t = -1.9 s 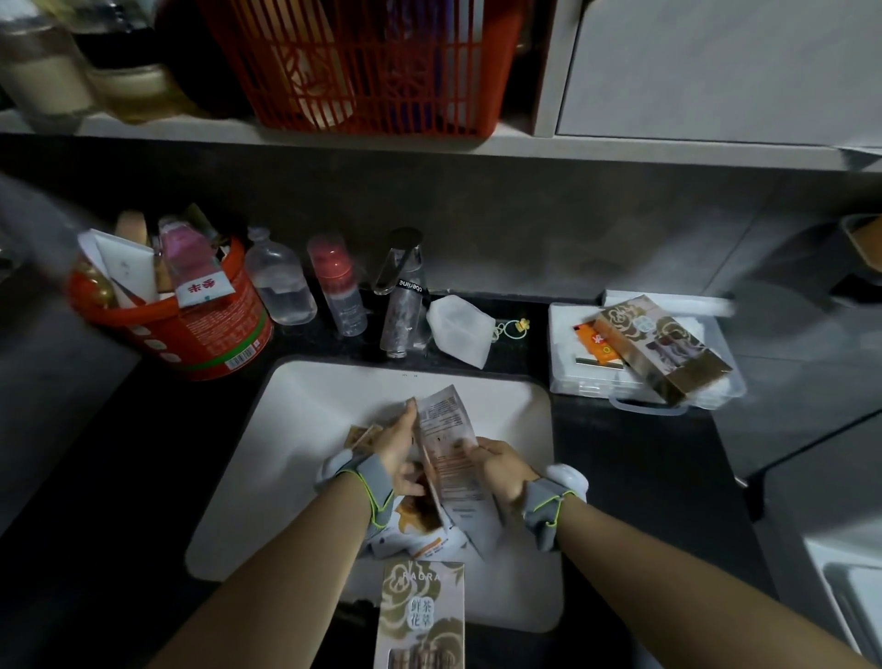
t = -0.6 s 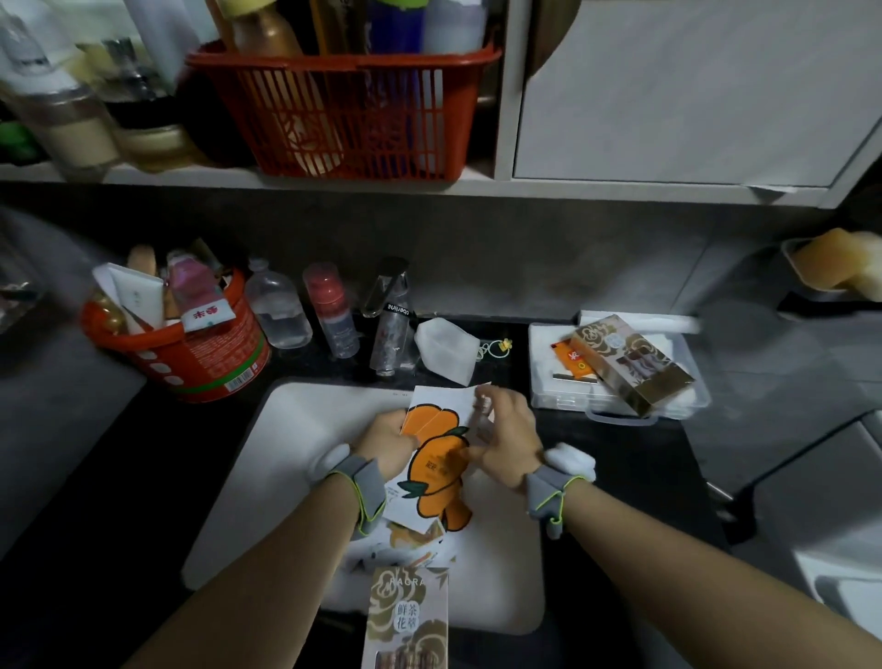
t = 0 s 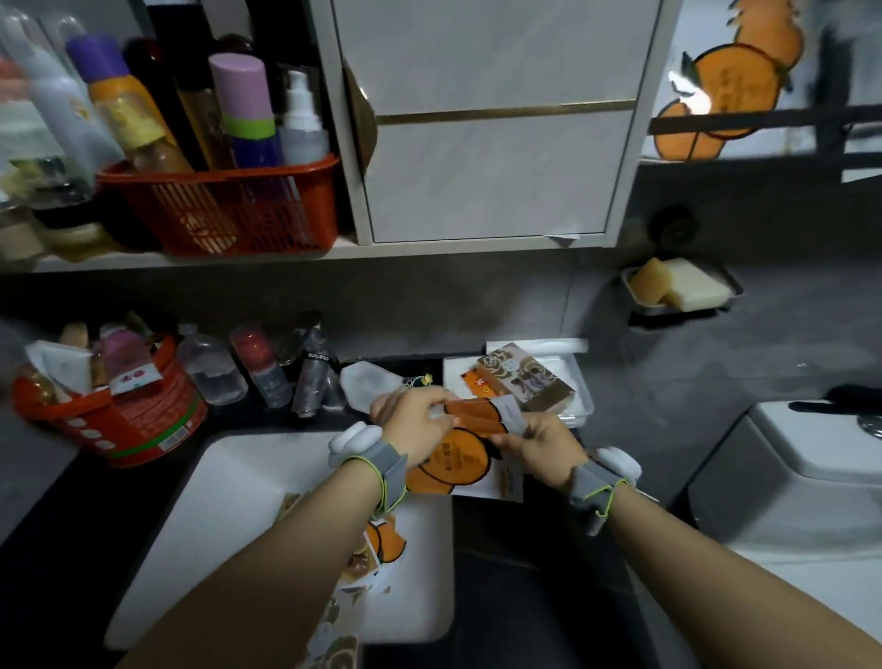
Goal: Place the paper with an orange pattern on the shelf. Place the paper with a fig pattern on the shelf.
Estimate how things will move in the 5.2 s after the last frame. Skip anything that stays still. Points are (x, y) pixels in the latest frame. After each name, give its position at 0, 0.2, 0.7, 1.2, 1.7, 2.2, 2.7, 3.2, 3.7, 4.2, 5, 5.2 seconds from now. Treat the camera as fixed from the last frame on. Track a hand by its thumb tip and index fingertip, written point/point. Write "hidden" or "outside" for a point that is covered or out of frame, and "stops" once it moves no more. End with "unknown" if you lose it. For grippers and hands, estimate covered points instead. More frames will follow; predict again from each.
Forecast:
orange-patterned packets: (466, 450) (488, 452) (507, 490) (508, 482) (573, 386) (700, 180) (742, 20) (696, 99) (692, 108) (699, 117) (699, 117) hidden
left hand: (453, 413)/(458, 397) (457, 421)/(411, 362) (456, 488)/(461, 459) (456, 494)/(464, 468) (514, 380)/(521, 371) (658, 164)/(687, 126) outside (719, 81)/(681, 64) (720, 95)/(703, 47) (697, 143)/(705, 100) (370, 386)/(385, 371) (329, 417)/(345, 406)
right hand: (492, 439)/(495, 450) (536, 447)/(534, 453) (551, 497)/(546, 468) (570, 495)/(561, 465) (655, 386)/(649, 355) (842, 153)/(838, 107) outside (835, 47)/(840, 16) (871, 8)/outside (739, 110)/(734, 91) (388, 374)/(385, 360) (349, 413)/(344, 401)

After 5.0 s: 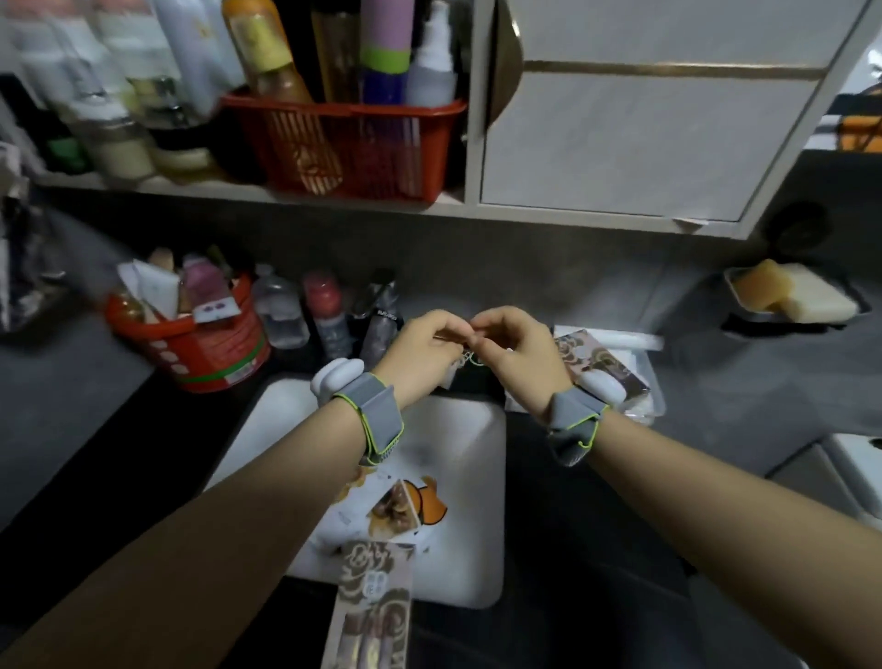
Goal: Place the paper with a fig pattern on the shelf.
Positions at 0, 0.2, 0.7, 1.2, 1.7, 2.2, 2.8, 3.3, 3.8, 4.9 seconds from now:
fig-patterned packets: (372, 508) (372, 508) (372, 508) (350, 495) (349, 488) (364, 486) (345, 464) (329, 451) (417, 453) (577, 472)
left hand: (451, 351)/(474, 338) (402, 376)/(419, 367) (340, 460)/(352, 451) (326, 482)/(313, 472) (327, 489)/(315, 487) (311, 490)/(309, 498) (281, 453)/(276, 461) (308, 470)/(314, 460) (377, 442)/(335, 390) (528, 461)/(517, 435)
right hand: (472, 341)/(471, 328) (422, 375)/(419, 362) (410, 453)/(396, 441) (393, 497)/(405, 478) (355, 484)/(365, 488) (413, 483)/(410, 483) (398, 467)/(393, 470) (375, 447)/(361, 440) (456, 448)/(439, 429) (620, 485)/(622, 449)

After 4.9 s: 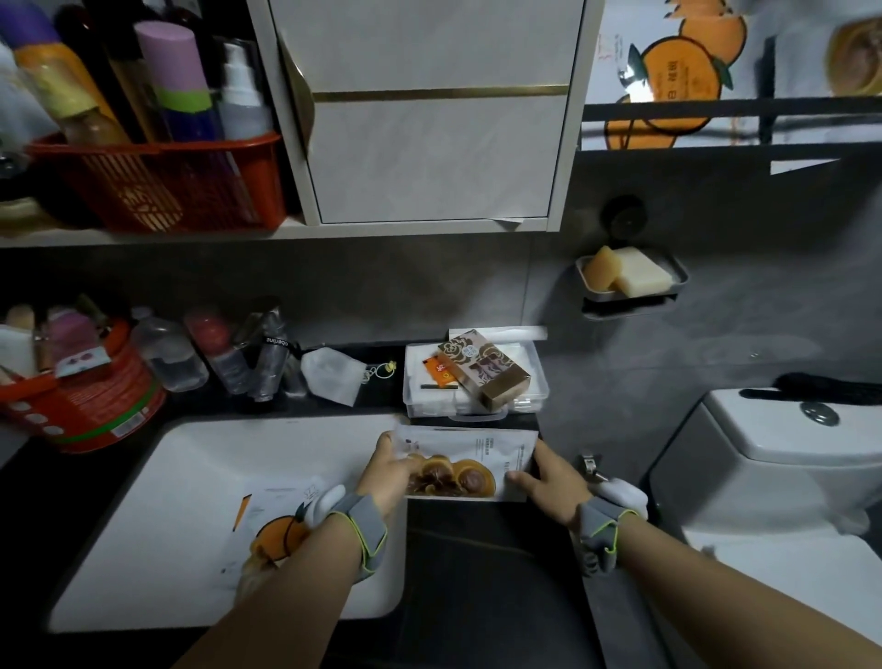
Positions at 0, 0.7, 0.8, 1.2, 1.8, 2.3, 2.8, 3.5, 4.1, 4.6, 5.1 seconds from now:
fig-patterned packets: (464, 463) (569, 357) (609, 326) (823, 154) outside outside outside outside outside outside outside
left hand: (424, 462)/(414, 439) (499, 352)/(493, 351) (527, 329)/(535, 321) (685, 174)/(724, 146) (828, 12)/outside (821, 54)/(776, 53) (821, 57)/(808, 73) (802, 69)/outside (816, 60)/outside (846, 72)/outside (827, 27)/outside
right hand: (508, 470)/(511, 436) (619, 366)/(625, 337) (656, 335)/(663, 300) (856, 185)/(852, 156) outside outside outside outside (880, 91)/outside outside outside

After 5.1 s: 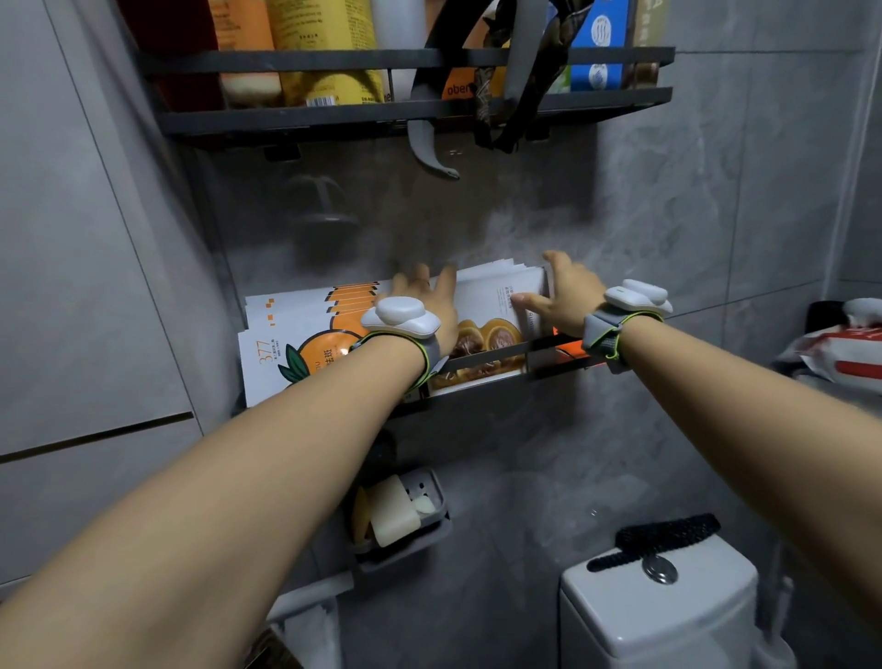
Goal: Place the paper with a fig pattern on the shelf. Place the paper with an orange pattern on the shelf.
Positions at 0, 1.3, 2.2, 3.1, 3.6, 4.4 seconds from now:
fig-patterned packets: (489, 328) (412, 379) stops
left hand: (443, 305)/(444, 267) (112, 590)/(116, 529) outside outside outside outside
right hand: (508, 298)/(545, 256) (137, 578)/(136, 573) outside outside outside outside

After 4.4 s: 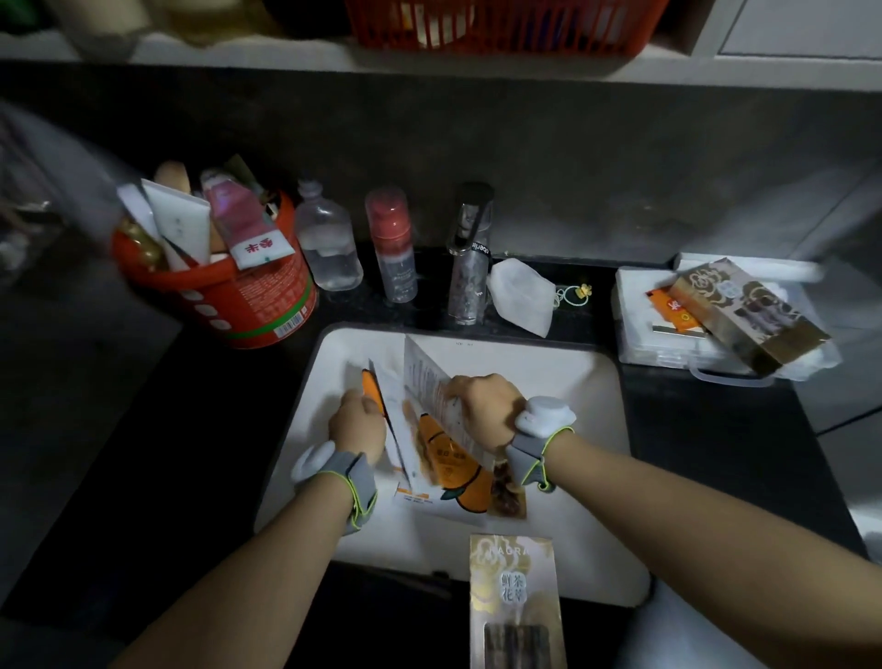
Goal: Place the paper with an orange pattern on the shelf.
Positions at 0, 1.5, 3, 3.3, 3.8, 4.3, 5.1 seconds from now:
orange-patterned packets (second bunch): (438, 435) (442, 443) (536, 436) (651, 438) (771, 440) (755, 464) (844, 427)
left hand: (360, 395)/(358, 402) (400, 426)/(405, 425) (514, 396)/(512, 363) (654, 405)/(649, 379) (721, 399)/(651, 300) (668, 467)/(649, 419) (729, 403)/(726, 385)
right hand: (463, 397)/(444, 385) (476, 413)/(482, 418) (563, 421)/(557, 370) (684, 426)/(704, 316) (829, 451)/(844, 446) (809, 484)/(835, 444) outside/(881, 423)

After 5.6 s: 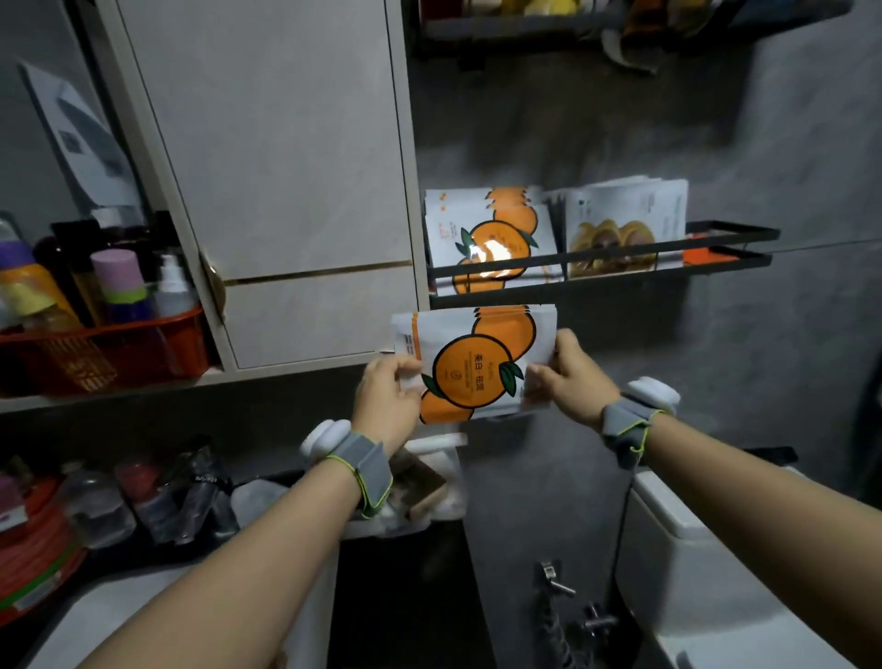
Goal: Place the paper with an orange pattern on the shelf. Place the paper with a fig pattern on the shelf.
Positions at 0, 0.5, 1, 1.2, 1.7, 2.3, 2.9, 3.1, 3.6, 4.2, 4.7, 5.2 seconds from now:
orange-patterned packets (second bunch): (475, 364) (510, 214) (496, 223) (494, 236) (490, 239) (490, 240) (492, 238) (492, 238) (492, 238) hidden hidden hidden
left hand: (413, 384)/(421, 364) (463, 239)/(455, 205) (460, 240)/(455, 236) (469, 251)/(457, 241) (476, 261)/(453, 255) (475, 273)/(459, 268) (440, 266)/(442, 251) (402, 297)/(409, 288) (269, 451)/(279, 434) (174, 645)/(185, 624) outside outside
right hand: (530, 364)/(541, 351) (569, 215)/(570, 204) (565, 211)/(552, 214) (555, 223)/(557, 204) (562, 233)/(562, 233) (554, 225)/(558, 213) (494, 254)/(489, 241) (428, 294)/(422, 286) (302, 456)/(299, 446) (265, 604)/(265, 586) (265, 655)/(285, 641) outside

